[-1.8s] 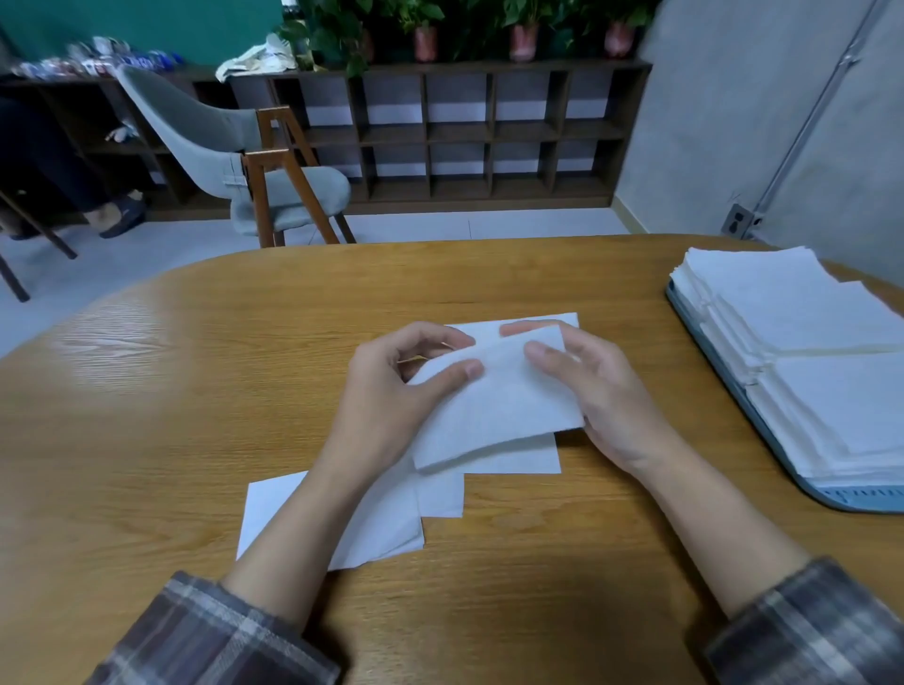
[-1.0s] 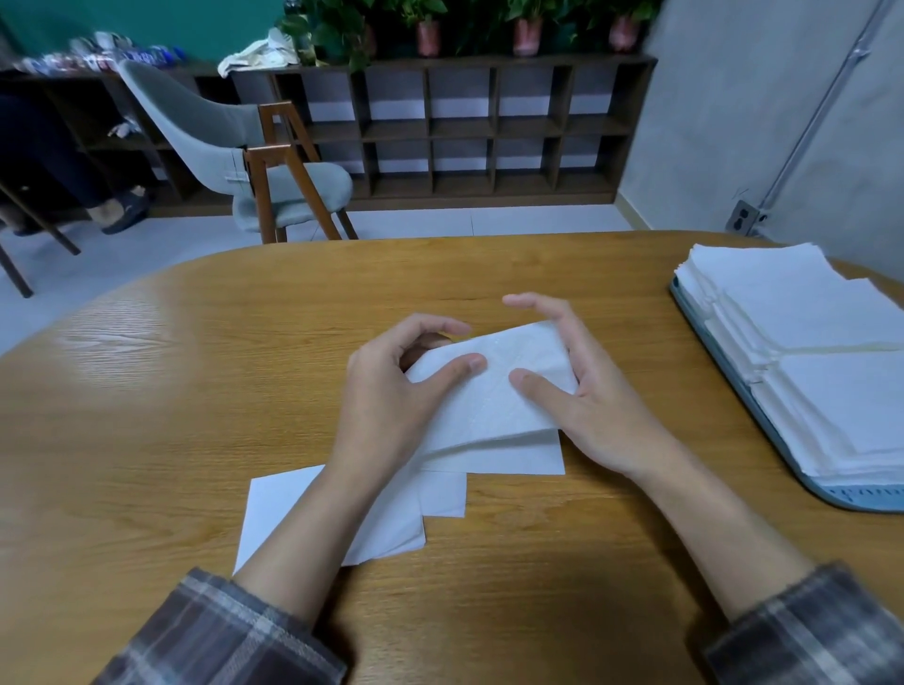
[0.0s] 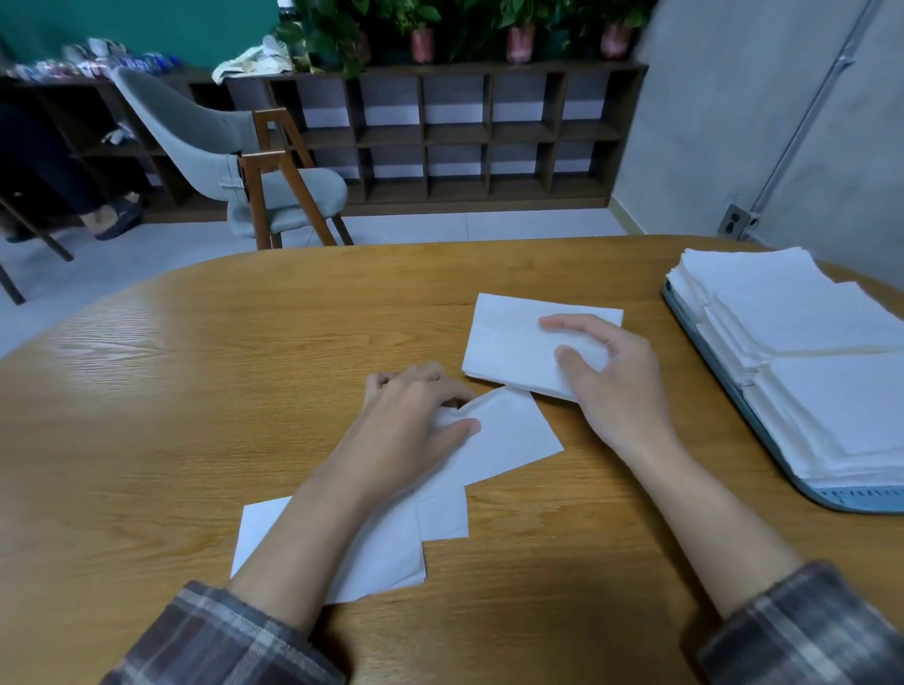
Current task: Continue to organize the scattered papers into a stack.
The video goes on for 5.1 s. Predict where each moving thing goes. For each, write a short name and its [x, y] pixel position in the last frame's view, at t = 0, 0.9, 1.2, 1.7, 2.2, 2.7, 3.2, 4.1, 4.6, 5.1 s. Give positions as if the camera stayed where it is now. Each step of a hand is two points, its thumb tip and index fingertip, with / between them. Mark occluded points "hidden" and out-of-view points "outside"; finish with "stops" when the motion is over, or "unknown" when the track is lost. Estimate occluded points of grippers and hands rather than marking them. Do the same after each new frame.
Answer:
stack of white papers: [541, 347] [504, 334] [485, 390] [496, 375] [533, 358] [527, 362] [522, 367] [494, 378] [500, 372] [533, 361]
white paper sheet: [483, 438] [494, 395] [477, 394] [492, 376] [533, 360] [525, 364] hidden hidden hidden hidden
white paper sheet: [442, 508] [442, 508] [442, 508] [442, 508] [438, 475] [474, 433] [469, 381] [490, 378] [497, 370] [532, 359]
white paper sheet: [359, 549] [359, 549] [359, 549] [359, 549] [359, 549] [359, 549] [359, 549] [359, 549] [359, 549] [454, 529]
left hand: [476, 417]/[478, 407] [467, 366]/[468, 359] [471, 366]/[462, 341] [461, 353]/[446, 320] [447, 435]/[464, 372] [458, 376]/[465, 380] [438, 348]/[443, 322] [462, 359]/[441, 320] [475, 376]/[440, 299] [499, 472]/[506, 447]
right hand: [568, 348]/[542, 323] [547, 323]/[513, 341] [500, 380]/[494, 327] [521, 359]/[533, 293] [556, 357]/[536, 329] [537, 344]/[522, 336] [518, 353]/[513, 347] [513, 359]/[521, 293] [524, 367]/[509, 344] [552, 356]/[536, 334]

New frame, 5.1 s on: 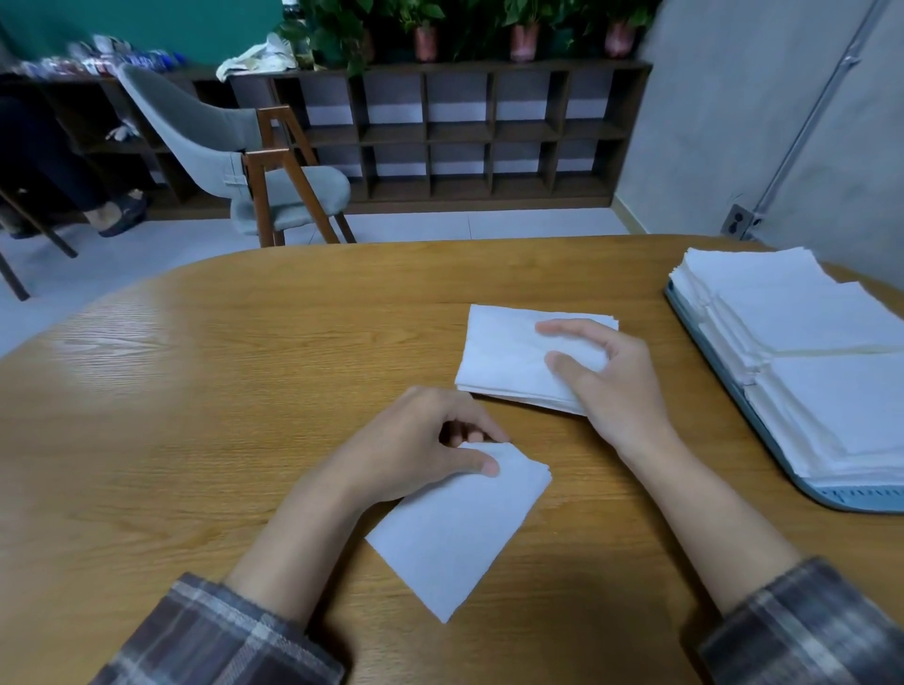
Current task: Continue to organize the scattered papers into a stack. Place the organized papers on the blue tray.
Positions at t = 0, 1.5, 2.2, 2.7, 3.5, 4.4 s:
stack of white papers: [535, 359] [486, 399] [501, 377] [500, 379] [588, 313] [767, 253]
white paper sheet: [458, 523] [480, 394] hidden hidden hidden hidden
left hand: [502, 469]/[509, 444] [457, 357]/[437, 307] [479, 392]/[454, 299] [438, 369]/[458, 345] [535, 330]/[546, 278] [719, 265]/[718, 244]
right hand: [555, 354]/[538, 332] [502, 375]/[514, 295] [509, 391]/[544, 282] [513, 385]/[525, 306] [615, 321]/[618, 277] [803, 263]/[798, 233]

